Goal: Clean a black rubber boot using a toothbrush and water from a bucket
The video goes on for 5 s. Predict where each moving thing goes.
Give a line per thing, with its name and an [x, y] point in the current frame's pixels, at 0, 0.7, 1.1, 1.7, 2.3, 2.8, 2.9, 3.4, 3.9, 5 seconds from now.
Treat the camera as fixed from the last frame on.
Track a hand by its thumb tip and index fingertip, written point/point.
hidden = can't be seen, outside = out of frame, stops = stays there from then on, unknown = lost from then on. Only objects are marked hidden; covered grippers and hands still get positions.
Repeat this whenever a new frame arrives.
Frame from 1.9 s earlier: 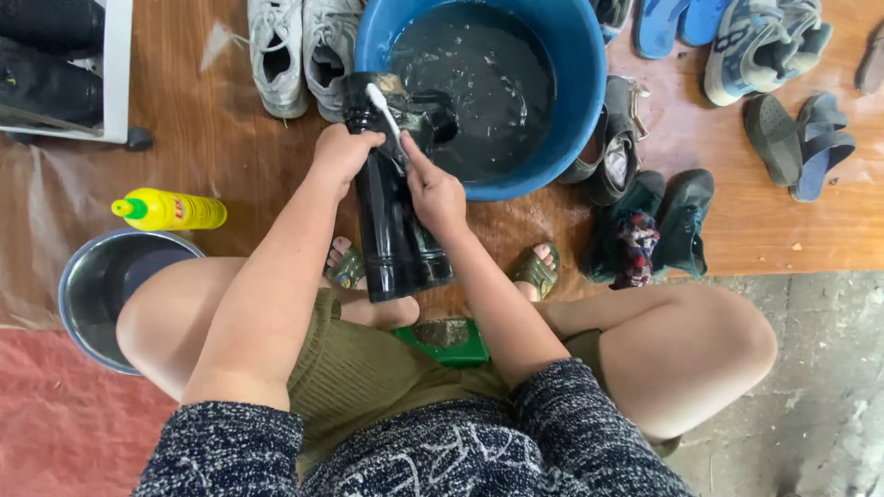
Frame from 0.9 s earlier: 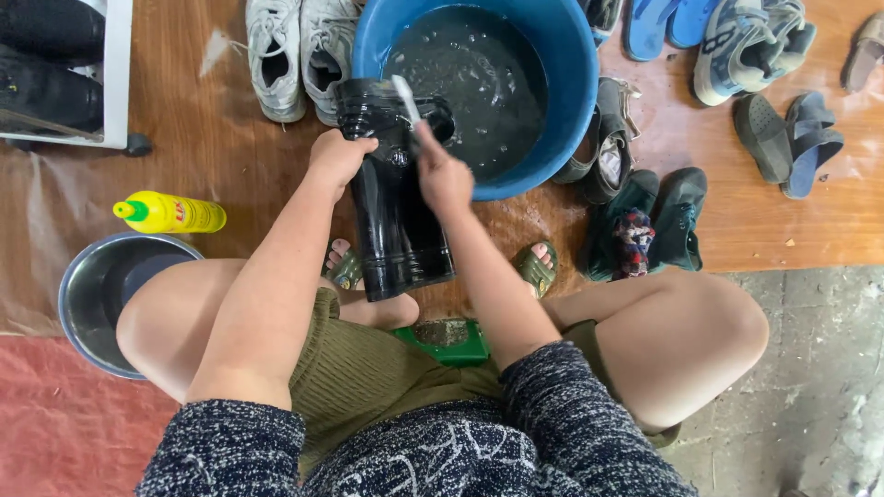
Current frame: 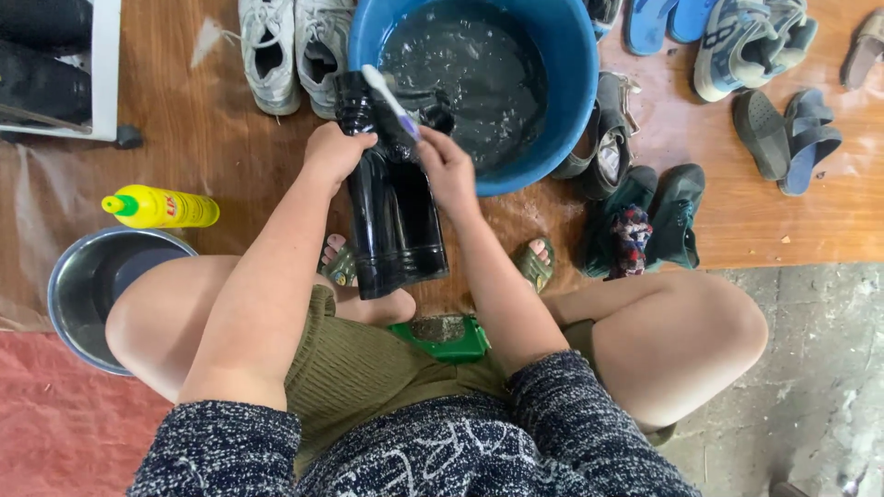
white and purple toothbrush: [396, 109] [421, 106] [440, 111] [491, 110] [412, 99] [389, 107] [391, 108] [434, 113] [453, 107] [438, 122]
left hand: [385, 139]/[353, 137] [379, 144]/[349, 141] [381, 142]/[353, 140] [378, 146]/[357, 147] [379, 140]/[358, 140] [378, 145]/[358, 143] [377, 145]/[355, 142] [372, 146]/[355, 144] [364, 145]/[348, 151] [377, 147]/[356, 148]
right hand: [417, 149]/[415, 131] [438, 138]/[436, 131] [453, 143]/[452, 138] [500, 127]/[496, 128] [432, 147]/[426, 131] [412, 147]/[409, 115] [411, 155]/[406, 123] [447, 151]/[446, 127] [463, 144]/[462, 122] [451, 160]/[449, 148]

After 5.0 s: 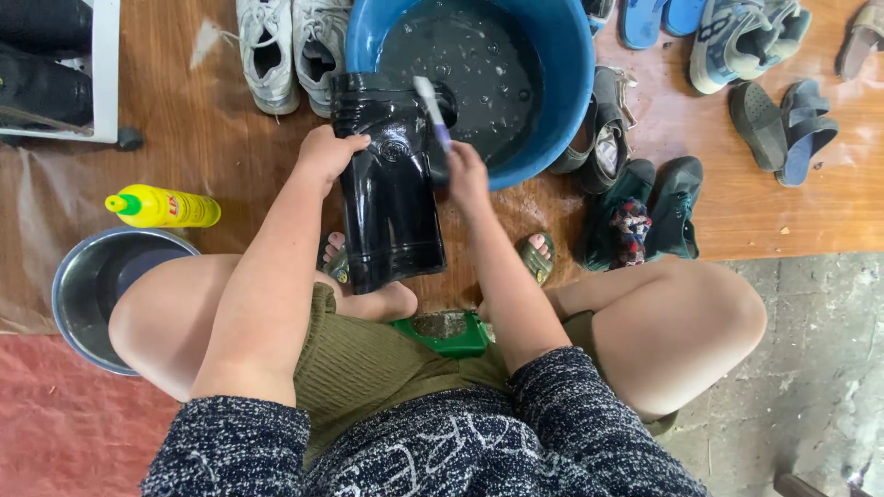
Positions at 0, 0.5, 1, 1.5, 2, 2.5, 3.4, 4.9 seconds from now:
white and purple toothbrush: [437, 117] [446, 134] [451, 136] [464, 123] [465, 104] [489, 104] [439, 155] [457, 104]
left hand: [377, 142]/[356, 143] [374, 138]/[354, 140] [372, 139]/[351, 139] [370, 139]/[346, 138] [369, 144]/[341, 144] [370, 145]/[340, 146] [370, 146]/[336, 145] [363, 145]/[348, 147]
right hand: [451, 155]/[448, 143] [454, 169]/[452, 163] [463, 170]/[463, 168] [470, 160]/[469, 153] [475, 134]/[467, 112] [502, 136]/[495, 132] [441, 181]/[439, 176] [463, 137]/[461, 109]

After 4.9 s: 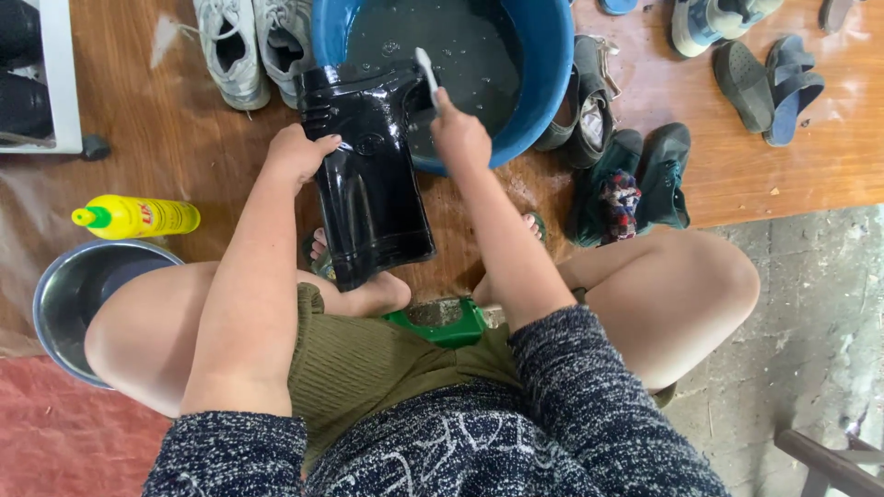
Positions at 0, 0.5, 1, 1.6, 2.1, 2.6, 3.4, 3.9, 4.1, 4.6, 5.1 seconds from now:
black rubber boot: [367, 173] [367, 169] [368, 169] [368, 167] [369, 168] [372, 127] [388, 48] [336, 39] [330, 43] [361, 43] [402, 54]
white and purple toothbrush: [432, 86] [466, 109] [343, 113] [419, 116] [417, 145] [421, 146] [396, 97] [484, 77] [499, 100] [337, 1] [428, 8]
left hand: [337, 137]/[322, 140] [346, 136]/[309, 136] [343, 130]/[310, 129] [344, 133]/[311, 132] [361, 199]/[339, 182] [374, 116]/[359, 108] [375, 39]/outside [273, 23]/outside [264, 31]/outside [305, 27]/outside [363, 40]/[372, 6]
right hand: [442, 120]/[437, 91] [479, 123]/[484, 132] [377, 152]/[362, 126] [431, 157]/[424, 129] [419, 169]/[419, 147] [431, 162]/[418, 148] [401, 141]/[401, 108] [482, 97]/[472, 90] [492, 117]/[498, 101] [371, 68]/[363, 32] [452, 77]/[446, 39]

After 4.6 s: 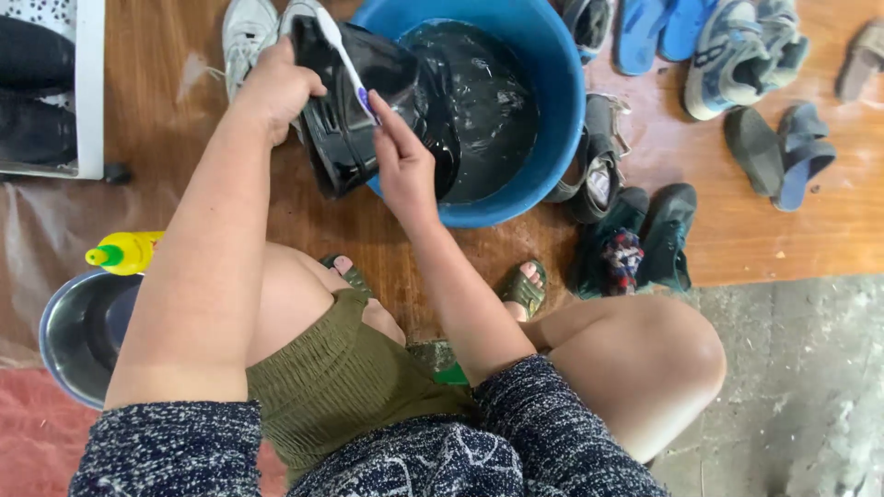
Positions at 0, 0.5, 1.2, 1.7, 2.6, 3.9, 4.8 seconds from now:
black rubber boot: [373, 104] [411, 118] [426, 132] [421, 133] [419, 141] [432, 154] [414, 144]
white and purple toothbrush: [351, 72] [437, 82] [451, 116] [436, 136] [448, 106] [518, 125] [433, 120]
left hand: [320, 88]/[316, 61] [374, 104]/[385, 73] [388, 118]/[409, 87] [384, 122]/[398, 98] [377, 144]/[384, 119] [385, 150]/[397, 129] [389, 133]/[380, 131]
right hand: [378, 131]/[374, 99] [456, 144]/[452, 110] [434, 172]/[454, 140] [407, 174]/[434, 149] [456, 156]/[457, 118] [515, 154]/[522, 132] [424, 170]/[436, 138]

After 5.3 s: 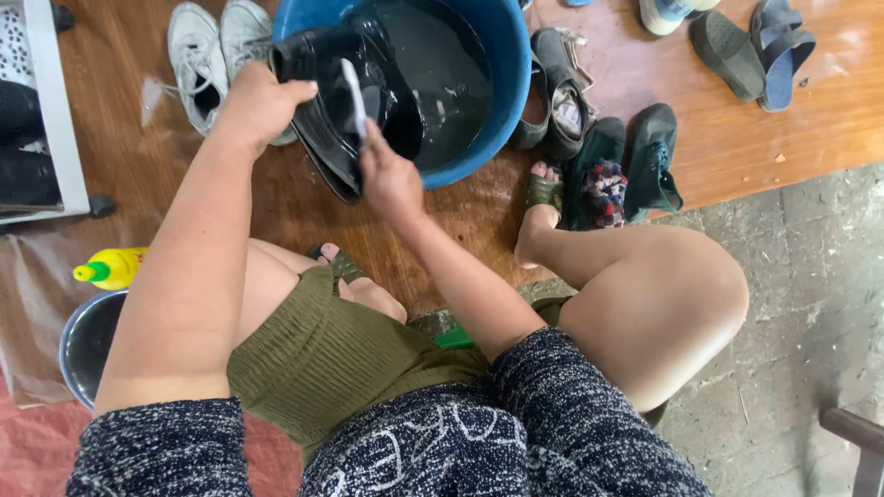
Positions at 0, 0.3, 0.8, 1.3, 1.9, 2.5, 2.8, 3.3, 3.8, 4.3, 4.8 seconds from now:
black rubber boot: [345, 105] [342, 103] [328, 101] [333, 98] [345, 100] [349, 111] [361, 118] [362, 119] [361, 115] [358, 118] [356, 122]
white and purple toothbrush: [358, 101] [360, 106] [454, 117] [318, 90] [334, 89] [387, 75] [418, 59] [421, 69] [448, 75] [442, 112] [423, 100]
left hand: [312, 85]/[286, 92] [305, 80]/[283, 79] [285, 85]/[276, 85] [288, 85]/[277, 79] [298, 96]/[294, 86] [304, 119]/[310, 111] [309, 130]/[308, 129] [328, 103]/[304, 39] [307, 105]/[311, 62] [316, 106]/[315, 65] [318, 106]/[320, 66]
right hand: [366, 150]/[368, 121] [374, 152]/[372, 123] [451, 143]/[439, 128] [353, 136]/[341, 118] [361, 146]/[355, 109] [401, 130]/[398, 94] [430, 111]/[430, 80] [440, 111]/[432, 94] [456, 110]/[456, 106] [446, 141]/[435, 157] [423, 131]/[409, 152]

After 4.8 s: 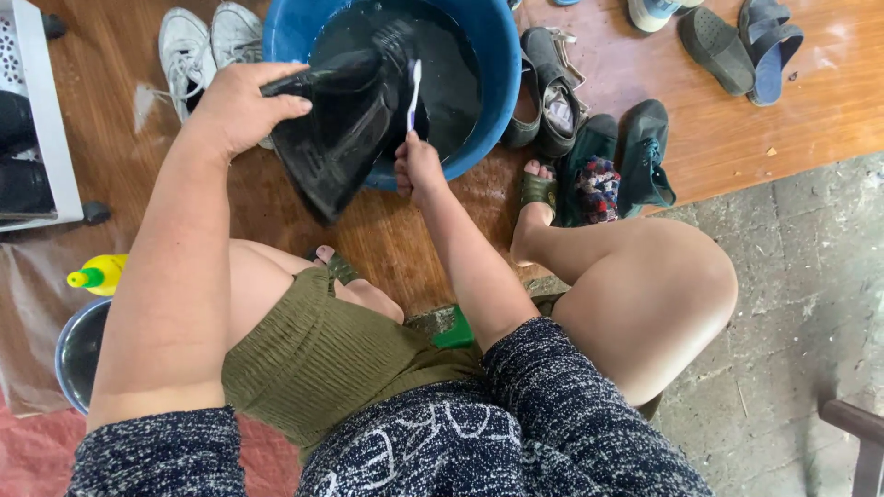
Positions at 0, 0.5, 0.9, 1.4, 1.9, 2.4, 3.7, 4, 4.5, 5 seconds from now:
white and purple toothbrush: [413, 99] [398, 111] [408, 80] [450, 136] [402, 73] [423, 93] [406, 85] [423, 107] [429, 86] [410, 102]
left hand: [307, 106]/[308, 66] [291, 99]/[290, 68] [302, 118]/[306, 76] [288, 114]/[292, 74] [296, 113]/[302, 74] [294, 116]/[301, 80] [307, 125]/[311, 83] [308, 123]/[311, 83] [302, 119]/[304, 80] [294, 116]/[301, 86]
right hand: [414, 130]/[401, 152] [400, 138]/[397, 163] [412, 118]/[403, 143] [445, 136]/[437, 131] [423, 109]/[413, 113] [437, 124]/[418, 142] [423, 121]/[413, 151] [438, 139]/[424, 166] [433, 128]/[424, 145] [414, 130]/[406, 150]

